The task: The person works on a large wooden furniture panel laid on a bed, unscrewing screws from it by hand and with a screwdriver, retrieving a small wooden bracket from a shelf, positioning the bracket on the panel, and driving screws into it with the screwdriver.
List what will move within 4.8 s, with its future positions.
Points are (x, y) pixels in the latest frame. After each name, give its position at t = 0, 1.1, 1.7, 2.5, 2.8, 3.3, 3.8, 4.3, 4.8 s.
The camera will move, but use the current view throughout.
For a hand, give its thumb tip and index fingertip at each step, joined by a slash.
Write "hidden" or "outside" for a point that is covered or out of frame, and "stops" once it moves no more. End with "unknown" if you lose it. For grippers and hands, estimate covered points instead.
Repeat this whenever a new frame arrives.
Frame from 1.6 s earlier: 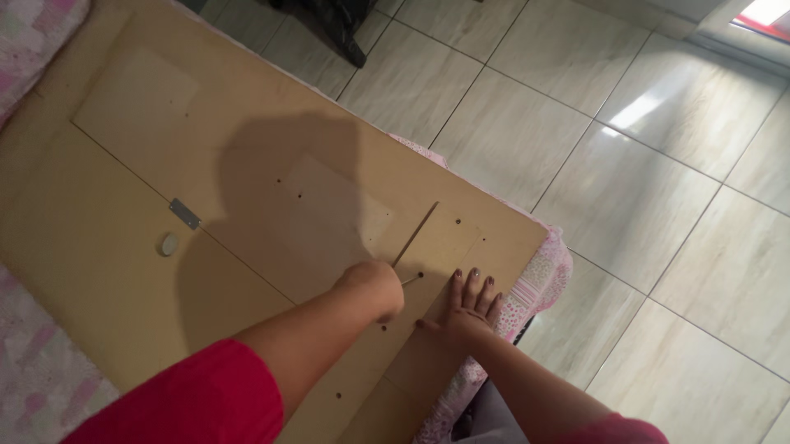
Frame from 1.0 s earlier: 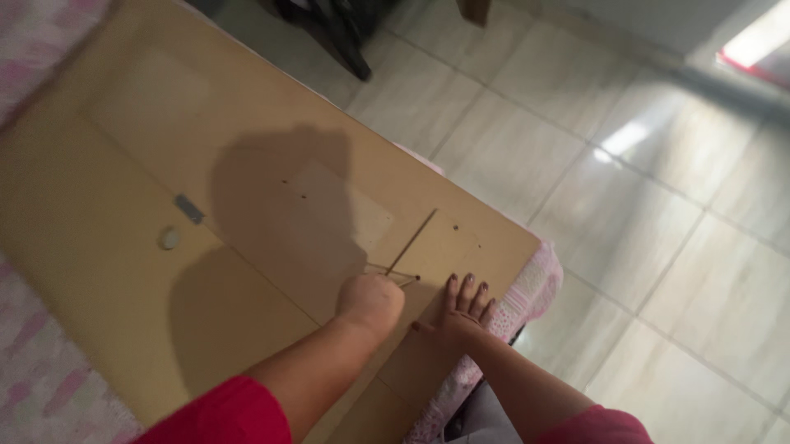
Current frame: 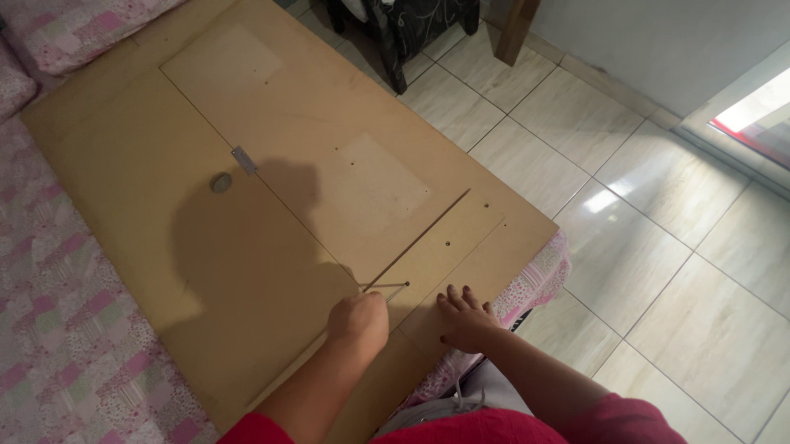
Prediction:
screwdriver with black and orange handle: (388, 300) hidden (387, 287) (376, 291) (382, 290) (323, 369) (329, 361) (336, 345) (323, 354)
left hand: (370, 315)/(373, 315) (390, 290)/(392, 292) (372, 293)/(366, 301) (353, 301)/(356, 312) (363, 306)/(363, 308) (320, 385)/(312, 384) (318, 379)/(319, 381) (326, 370)/(328, 369) (318, 357)/(318, 374)
right hand: (444, 342)/(440, 294) (421, 338)/(438, 280) (418, 339)/(434, 281) (416, 334)/(433, 275) (419, 332)/(436, 272) (428, 333)/(417, 285) (431, 334)/(411, 291) (433, 333)/(410, 292) (428, 334)/(401, 289)

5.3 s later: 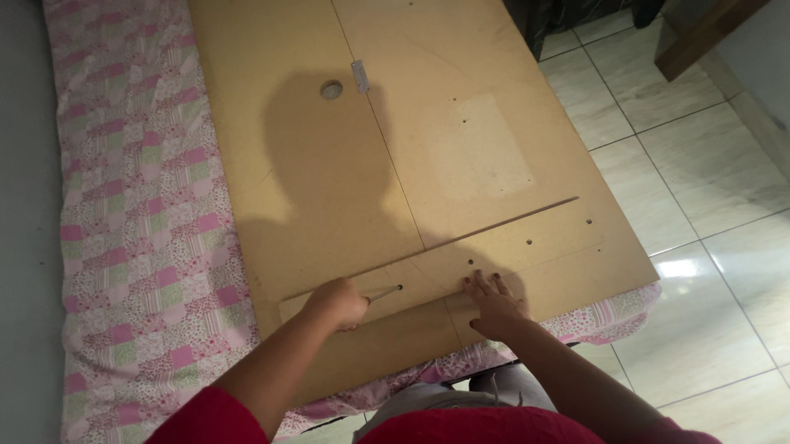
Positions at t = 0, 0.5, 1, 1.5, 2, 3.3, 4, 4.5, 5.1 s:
screwdriver with black and orange handle: (372, 298) (373, 298) (393, 291) (375, 263) (393, 250) hidden hidden hidden hidden
left hand: (363, 304)/(351, 322) (361, 306)/(354, 309) (381, 319)/(382, 313) (366, 274)/(363, 267) (391, 274)/(385, 253) outside outside outside outside
right hand: (474, 328)/(465, 280) (472, 326)/(465, 278) (468, 321)/(465, 276) (512, 304)/(528, 270) (537, 337)/(544, 305) outside outside outside outside

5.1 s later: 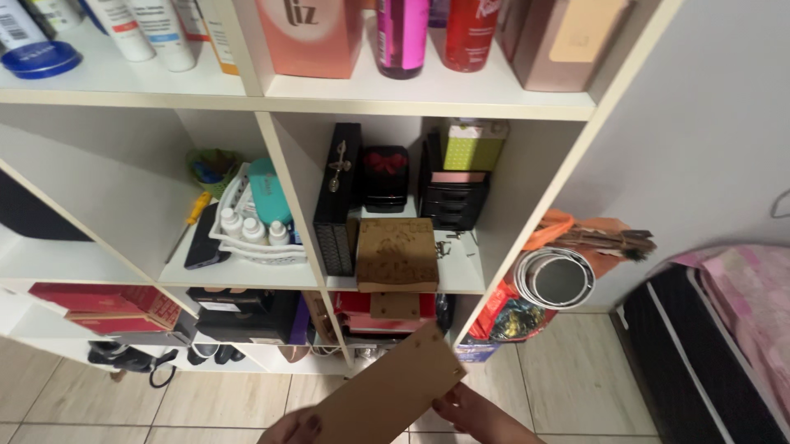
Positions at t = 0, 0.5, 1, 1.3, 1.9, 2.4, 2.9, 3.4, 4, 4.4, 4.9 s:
small rectangular wooden bracket with holes: (380, 395) (572, 355) (712, 419) (690, 405) (636, 374) (632, 377) (631, 387) (631, 388) (633, 384) (635, 388) hidden
bunch of small dark screws: (444, 247) (444, 247) (444, 247) (468, 234) (465, 236) (456, 245) (457, 250) (474, 239) (462, 244) (466, 237) (472, 228)
left hand: (319, 409)/(322, 400) (440, 280)/(441, 280) (438, 243)/(439, 242) (439, 248)/(439, 243) (452, 243)/(445, 241) (449, 237)/(442, 239) (446, 249)/(446, 250) (470, 246)/(461, 248) (471, 231)/(479, 239) (457, 257)/(454, 257) (477, 217)/(476, 230)
right hand: (438, 403)/(438, 386) (555, 377)/(543, 349) (618, 392)/(618, 372) (615, 394)/(621, 378) (602, 383)/(612, 367) (600, 388)/(610, 374) (597, 396)/(610, 386) stops

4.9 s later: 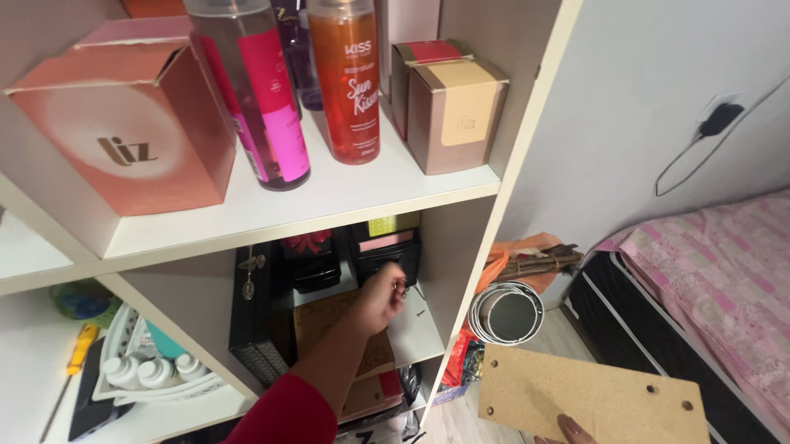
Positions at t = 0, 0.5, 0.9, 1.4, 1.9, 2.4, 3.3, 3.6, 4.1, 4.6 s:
small rectangular wooden bracket with holes: hidden hidden hidden hidden (589, 405) (573, 383) outside outside outside hidden
bunch of small dark screws: (400, 291) (402, 289) (409, 296) (402, 295) (394, 294) (405, 325) (431, 394) outside hidden hidden
left hand: (405, 269)/(408, 283) (406, 270)/(414, 271) (411, 283)/(421, 279) (417, 306)/(417, 305) (398, 285)/(393, 297) (390, 309)/(391, 312) (444, 364)/(445, 382) outside outside outside

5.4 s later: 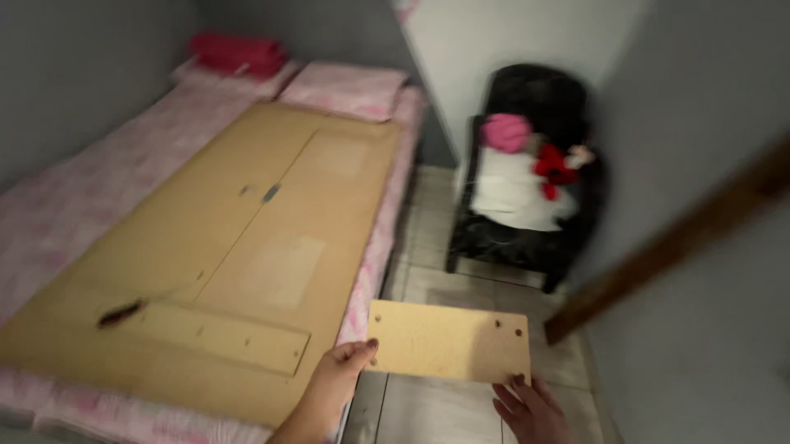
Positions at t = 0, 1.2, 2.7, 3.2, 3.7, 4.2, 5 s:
screwdriver with black and orange handle: (142, 305) (142, 305) (142, 305) (142, 305) (142, 305) (142, 305) (170, 294)
small rectangular wooden bracket with holes: (448, 342) (322, 250) (339, 206) (340, 202) (342, 206) (332, 170) (357, 184)
left hand: (371, 344)/(372, 365) (308, 281)/(310, 295) (320, 228)/(317, 233) (316, 218)/(305, 216) (309, 223)/(299, 224) (245, 240)/(240, 245) (192, 291)/(182, 293)
right hand: (521, 384)/(518, 370) (351, 217)/(346, 219) (358, 182)/(355, 185) (362, 176)/(355, 178) (365, 180)/(359, 181) (273, 248)/(260, 247) (376, 191)/(360, 188)

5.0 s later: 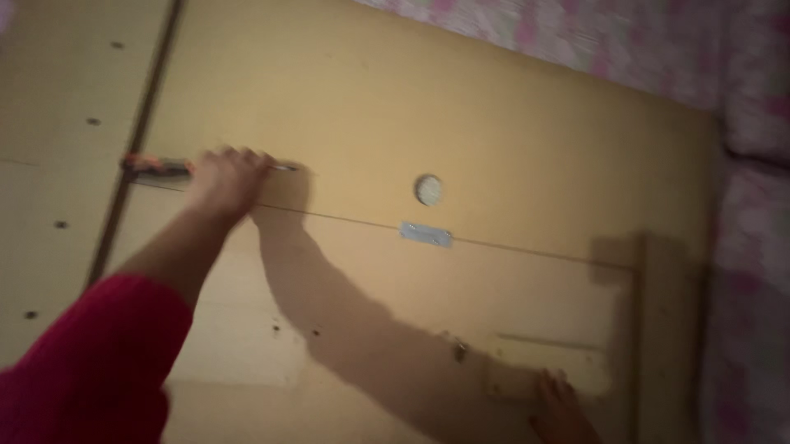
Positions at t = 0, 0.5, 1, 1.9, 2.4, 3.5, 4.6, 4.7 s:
screwdriver with black and orange handle: (204, 166) (371, 327) (404, 372) stops
small rectangular wooden bracket with holes: (547, 368) (532, 359) (503, 348) (515, 353) (520, 353) (571, 344) (545, 354) (540, 353)
bunch of small dark screws: (459, 349) (459, 349) (447, 338) (428, 325) (437, 324) stops
single small screw: hidden hidden hidden hidden hidden (506, 343) (469, 363) (466, 361)
left hand: (256, 180)/(259, 164) (399, 297)/(406, 278) (429, 330)/(424, 321) (399, 297)/(392, 282) (404, 303)/(399, 293) (503, 348)/(505, 341) (469, 368)/(459, 356) (465, 368)/(454, 356)
right hand: (530, 413)/(539, 373) (513, 405)/(524, 356) (563, 399)/(575, 350) (521, 382)/(514, 318) (524, 386)/(517, 319) (566, 385)/(591, 308) (546, 387)/(532, 321) (541, 388)/(528, 321)

